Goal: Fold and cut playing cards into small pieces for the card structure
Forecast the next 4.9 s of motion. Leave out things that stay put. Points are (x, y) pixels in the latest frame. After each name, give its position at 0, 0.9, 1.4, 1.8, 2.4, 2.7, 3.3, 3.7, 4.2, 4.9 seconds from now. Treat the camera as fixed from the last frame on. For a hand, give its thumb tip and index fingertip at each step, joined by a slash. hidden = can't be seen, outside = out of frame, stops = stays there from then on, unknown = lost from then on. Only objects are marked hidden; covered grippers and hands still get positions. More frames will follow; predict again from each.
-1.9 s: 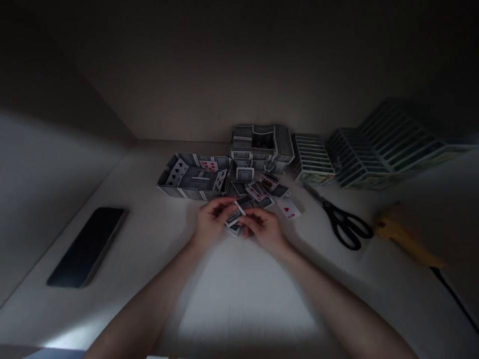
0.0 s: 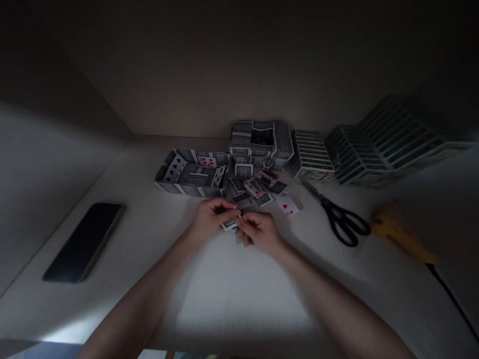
small folded black-patterned card piece: (231, 221) (236, 224) (237, 225) (237, 225) (237, 217) (238, 214) (236, 215) (236, 215) (236, 219) (239, 216)
left hand: (239, 213)/(235, 210) (237, 212)/(235, 215) (237, 213)/(234, 221) (236, 213)/(233, 223) (234, 207)/(234, 213) (247, 230)/(246, 199) (246, 225)/(244, 202) (246, 226)/(243, 203) (248, 232)/(245, 205) (241, 210)/(232, 212)
right hand: (237, 220)/(242, 234) (240, 217)/(246, 231) (240, 217)/(247, 231) (240, 216)/(248, 231) (237, 215)/(241, 207) (244, 208)/(250, 200) (243, 209)/(250, 203) (247, 205)/(244, 207) (246, 207)/(241, 210) (245, 206)/(249, 215)

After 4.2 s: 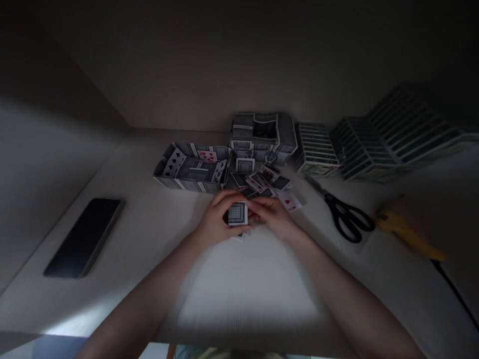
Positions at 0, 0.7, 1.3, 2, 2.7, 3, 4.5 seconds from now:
left hand: (250, 227)/(247, 200) (242, 205)/(233, 208) (241, 205)/(232, 213) (240, 205)/(234, 214) (240, 204)/(234, 212) (238, 204)/(234, 214) (238, 203)/(229, 219)
right hand: (248, 203)/(243, 206) (246, 201)/(250, 211) stops

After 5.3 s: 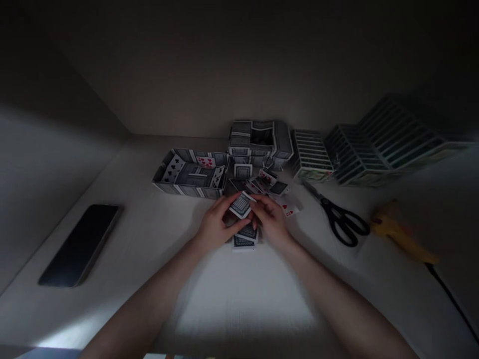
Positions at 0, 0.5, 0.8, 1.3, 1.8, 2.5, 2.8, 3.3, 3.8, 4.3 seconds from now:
small folded black-patterned card piece: (242, 204) (245, 230) (245, 230) (248, 230) (231, 217) (222, 245) stops
ten of diamonds playing card: (245, 240) (245, 240) (245, 240) (244, 239) (241, 217) (236, 216) (240, 216) (242, 216) (238, 209) (232, 215)
black-handled scissors: (337, 213) (337, 213) (337, 213) (337, 213) (337, 213) (337, 213) (337, 213) (332, 211) (314, 215) (283, 222)
left hand: (246, 221)/(242, 195) (231, 209)/(235, 194) (228, 206)/(231, 191) (250, 248)/(254, 226) (234, 212)/(235, 208) (235, 215)/(230, 220) (233, 216)/(231, 226) (234, 215)/(230, 228) (233, 213)/(231, 225) (227, 214)/(230, 213)
right hand: (251, 202)/(248, 199) (253, 205)/(250, 204) (246, 210)/(246, 208) (261, 198)/(259, 209) unknown

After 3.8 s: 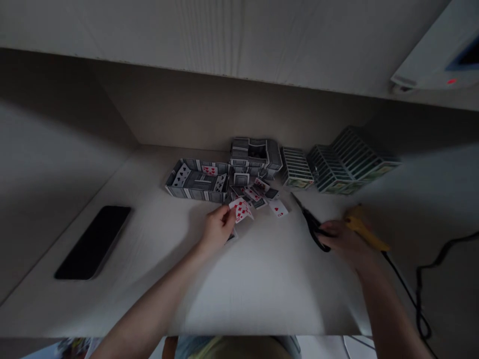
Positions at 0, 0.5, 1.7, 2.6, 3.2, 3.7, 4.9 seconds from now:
ten of diamonds playing card: (239, 209) (235, 214) (235, 235) (230, 239) (226, 210) (228, 213) (244, 250)
black-handled scissors: (300, 214) (277, 217) (272, 226) (280, 229) (268, 230) (261, 233) (274, 224)
left hand: (236, 212)/(234, 223) (231, 213)/(233, 212) (239, 238)/(246, 226) (245, 232)/(249, 232) (235, 214)/(231, 201) (230, 207)/(231, 206) (254, 241)/(255, 252)

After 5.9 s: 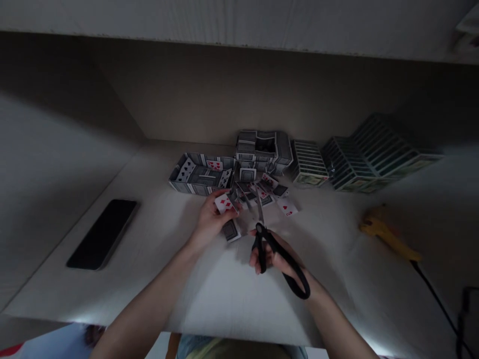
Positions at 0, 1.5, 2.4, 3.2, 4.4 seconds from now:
ten of diamonds playing card: (226, 204) (240, 213) stops
black-handled scissors: (266, 238) (258, 243) stops
left hand: (238, 212)/(230, 194) (234, 214)/(230, 230) (232, 217)/(227, 232) (231, 220)/(226, 234) (230, 220)/(222, 232)
right hand: (275, 258)/(253, 235) (261, 257)/(247, 247) (262, 259)/(249, 248) (260, 262)/(250, 252) (259, 264)/(249, 252)

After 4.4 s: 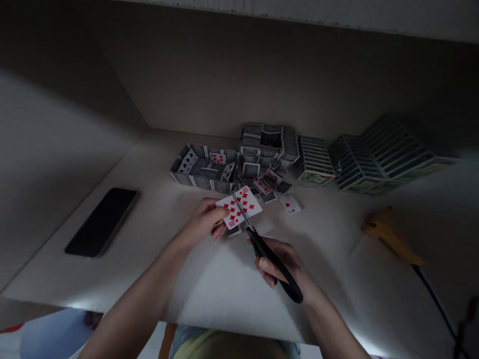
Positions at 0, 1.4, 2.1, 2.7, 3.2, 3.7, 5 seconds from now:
ten of diamonds playing card: (239, 207) (237, 209) (237, 209) (238, 210) (236, 219) (240, 212) (246, 234)
black-handled scissors: (258, 242) (253, 241) (253, 241) (256, 240) (257, 238) (269, 224) (286, 222)
left hand: (230, 215)/(222, 227) (232, 211)/(228, 228) (233, 211)/(228, 230) (234, 212)/(230, 229) (235, 216)/(234, 231) (248, 215)/(244, 205) (240, 227)/(236, 236)
right hand: (258, 261)/(249, 248) (254, 263)/(249, 257) (253, 261)/(251, 258) (253, 263)/(254, 262) (252, 253)/(247, 247) (278, 236)/(275, 216) (250, 226)/(251, 230)

